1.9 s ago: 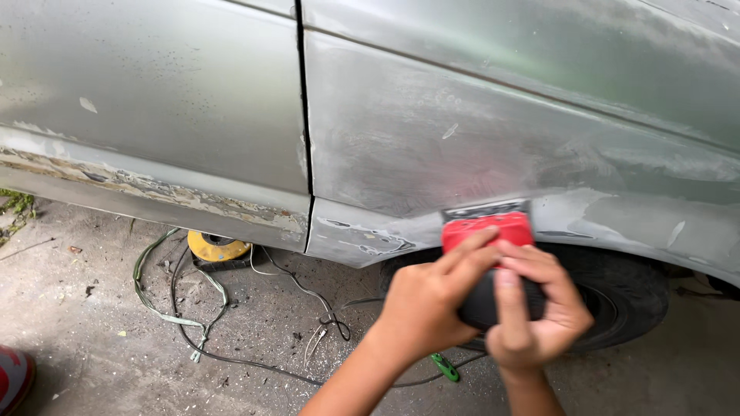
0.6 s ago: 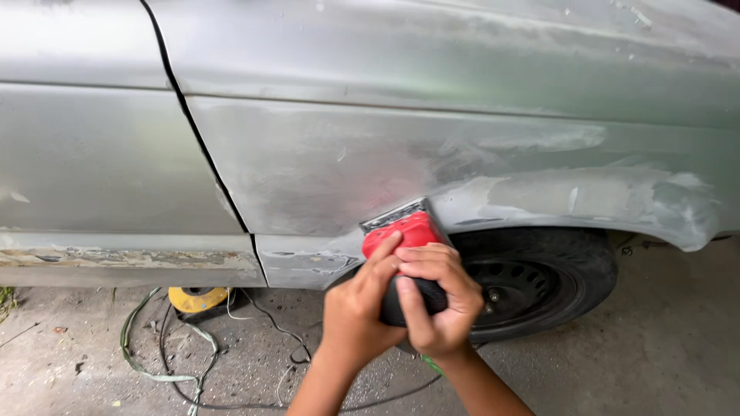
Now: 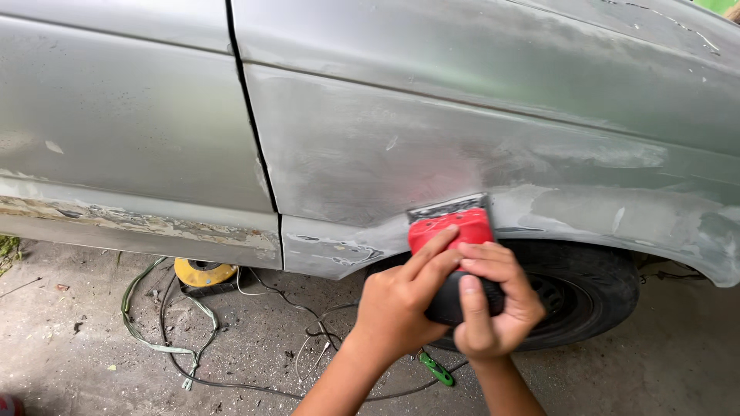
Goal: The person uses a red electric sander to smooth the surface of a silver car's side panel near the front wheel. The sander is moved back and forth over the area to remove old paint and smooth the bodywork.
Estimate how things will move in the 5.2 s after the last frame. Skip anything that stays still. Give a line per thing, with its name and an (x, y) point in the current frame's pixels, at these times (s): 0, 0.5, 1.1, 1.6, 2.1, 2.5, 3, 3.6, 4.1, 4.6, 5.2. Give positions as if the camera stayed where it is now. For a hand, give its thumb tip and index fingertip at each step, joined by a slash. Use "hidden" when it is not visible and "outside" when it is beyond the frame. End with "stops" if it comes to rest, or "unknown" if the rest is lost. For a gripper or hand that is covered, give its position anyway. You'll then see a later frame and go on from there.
red and black electric sander: (456, 252) (499, 244) (428, 254) (513, 248) (412, 266) (510, 250) (427, 261) (510, 254) (488, 257) (498, 253) (494, 246)
left hand: (445, 302)/(462, 252) (490, 298)/(516, 239) (417, 296)/(434, 251) (502, 300)/(532, 238) (400, 304)/(408, 265) (513, 303)/(531, 242) (423, 305)/(430, 254) (518, 308)/(530, 245) (495, 313)/(507, 247) (481, 319)/(508, 251) (478, 306)/(499, 242)
right hand: (470, 280)/(464, 265) (535, 267)/(525, 252) (437, 282)/(432, 270) (554, 275)/(540, 253) (409, 291)/(406, 281) (554, 265)/(545, 255) (437, 272)/(428, 268) (559, 268)/(549, 259) (528, 269)/(518, 259) (539, 266)/(523, 256) (522, 260)/(510, 252)

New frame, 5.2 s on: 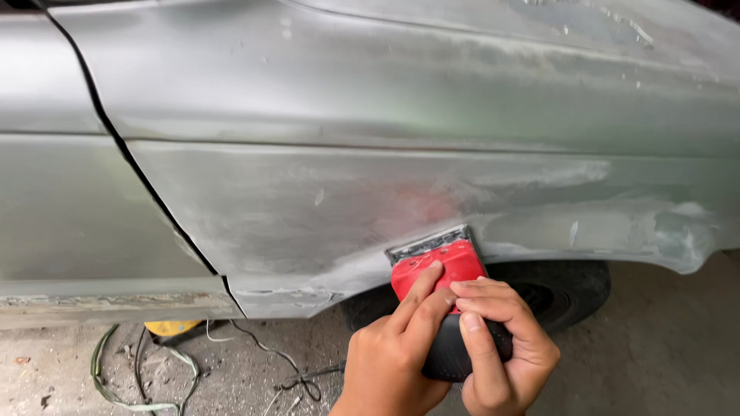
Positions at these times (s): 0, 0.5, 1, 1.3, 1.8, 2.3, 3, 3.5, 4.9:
red and black electric sander: (445, 296) (447, 297) (473, 291) (427, 306) (463, 294) (486, 291) (489, 296) (500, 293) (495, 284)
left hand: (439, 358)/(451, 289) (440, 363)/(452, 291) (470, 354)/(488, 286) (415, 357)/(413, 307) (445, 350)/(446, 294) (466, 337)/(454, 290) (456, 345)/(449, 300) (492, 340)/(489, 293) (491, 341)/(503, 282)
right hand: (472, 316)/(460, 306) (476, 317)/(462, 307) (514, 313)/(502, 297) (428, 331)/(413, 329) (480, 316)/(459, 313) (504, 313)/(482, 307) (503, 377)/(493, 336) (524, 342)/(513, 331) (541, 344)/(533, 317)

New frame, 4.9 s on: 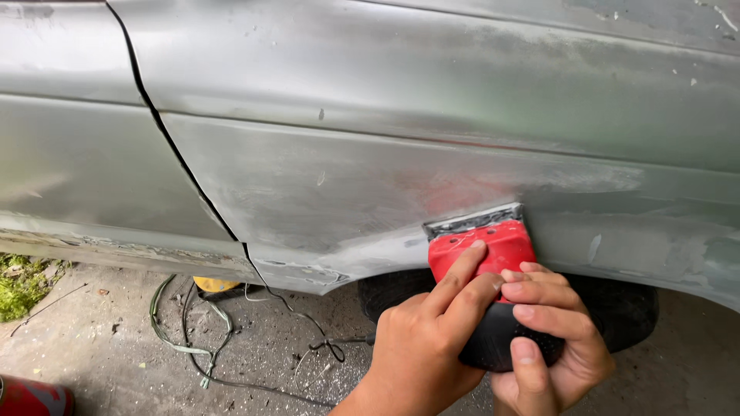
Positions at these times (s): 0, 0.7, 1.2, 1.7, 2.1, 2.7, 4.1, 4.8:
red and black electric sander: (488, 278) (490, 278) (478, 285) (479, 281) (480, 278) (477, 280) (483, 281) (442, 289)
left hand: (478, 336)/(496, 277) (477, 333)/(496, 274) (469, 348)/(487, 281) (476, 343)/(493, 271) (476, 339)/(489, 274) (471, 339)/(487, 272) (476, 345)/(494, 271) (435, 342)/(445, 280)
right hand: (523, 345)/(521, 317) (514, 335)/(513, 312) (507, 350)/(504, 317) (506, 347)/(513, 314) (502, 345)/(506, 314) (503, 348)/(506, 321) (511, 350)/(509, 307) (448, 354)/(452, 324)

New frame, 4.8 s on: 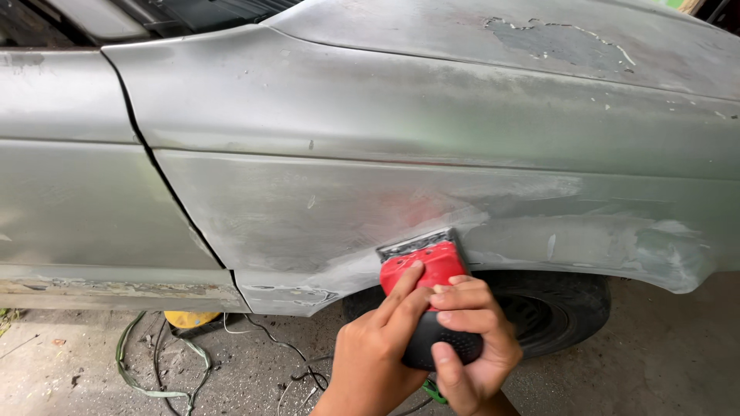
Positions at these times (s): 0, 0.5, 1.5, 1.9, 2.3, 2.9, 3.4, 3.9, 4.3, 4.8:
red and black electric sander: (430, 292) (441, 290) (414, 299) (494, 281) (421, 297) (422, 298) (497, 281) (419, 298) (444, 287) (439, 300)
left hand: (427, 343)/(431, 284) (440, 346)/(448, 284) (415, 348)/(417, 292) (502, 332)/(512, 274) (425, 348)/(427, 290) (426, 350)/(428, 286) (494, 319)/(515, 274) (421, 349)/(427, 294) (448, 347)/(454, 281) (439, 361)/(445, 290)
right hand: (442, 348)/(442, 322) (462, 344)/(465, 315) (421, 342)/(425, 326) (550, 328)/(554, 301) (435, 341)/(438, 326) (434, 338)/(439, 319) (558, 328)/(562, 301) (437, 344)/(441, 327) (475, 331)/(480, 312) (460, 336)/(467, 319)

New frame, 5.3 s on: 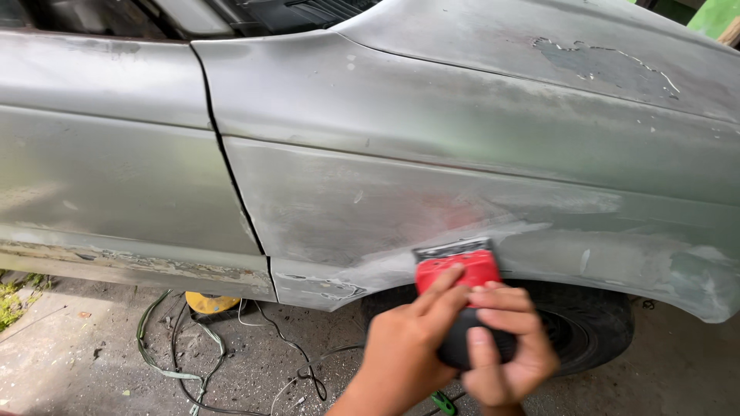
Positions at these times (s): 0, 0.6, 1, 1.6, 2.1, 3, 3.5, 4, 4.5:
red and black electric sander: (462, 297) (410, 303) (507, 289) (413, 303) (484, 294) (415, 301) (370, 315) (416, 305) (378, 315)
left hand: (451, 353)/(470, 285) (393, 343)/(402, 299) (504, 354)/(522, 282) (398, 342)/(406, 298) (489, 345)/(497, 286) (412, 351)/(420, 288) (361, 347)/(364, 313) (415, 347)/(422, 307) (374, 349)/(378, 314)
right hand: (480, 334)/(482, 317) (394, 342)/(399, 328) (548, 332)/(548, 311) (398, 333)/(405, 325) (515, 322)/(529, 315) (418, 327)/(424, 323) (352, 349)/(359, 343) (420, 337)/(428, 332) (367, 344)/(374, 340)

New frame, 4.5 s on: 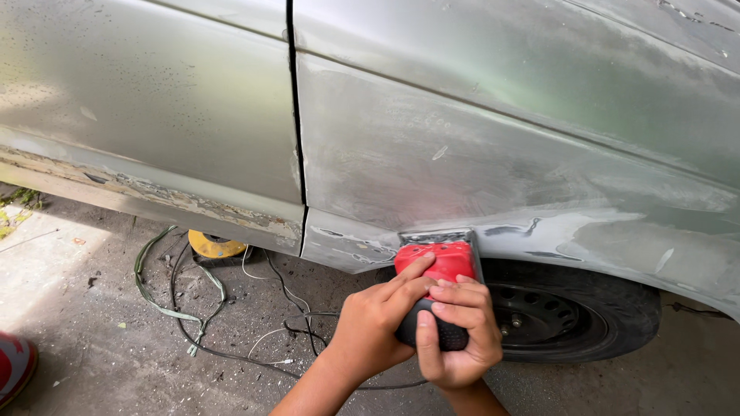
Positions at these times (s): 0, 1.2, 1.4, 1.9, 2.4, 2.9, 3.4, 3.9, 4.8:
red and black electric sander: (437, 285) (460, 285) (443, 285) (493, 282) (500, 282) (438, 288) (451, 294) (473, 285) (482, 285)
left hand: (424, 319)/(436, 284) (452, 327)/(465, 274) (434, 327)/(447, 276) (483, 335)/(504, 277) (492, 329)/(510, 276) (433, 330)/(444, 279) (440, 336)/(458, 287) (466, 329)/(482, 278) (473, 339)/(494, 276)
right hand: (426, 314)/(435, 312) (466, 309)/(477, 305) (444, 309)/(452, 304) (517, 315)/(530, 311) (525, 314)/(539, 312) (439, 312)/(447, 308) (457, 321)/(464, 318) (483, 311)/(494, 310) (503, 316)/(512, 313)

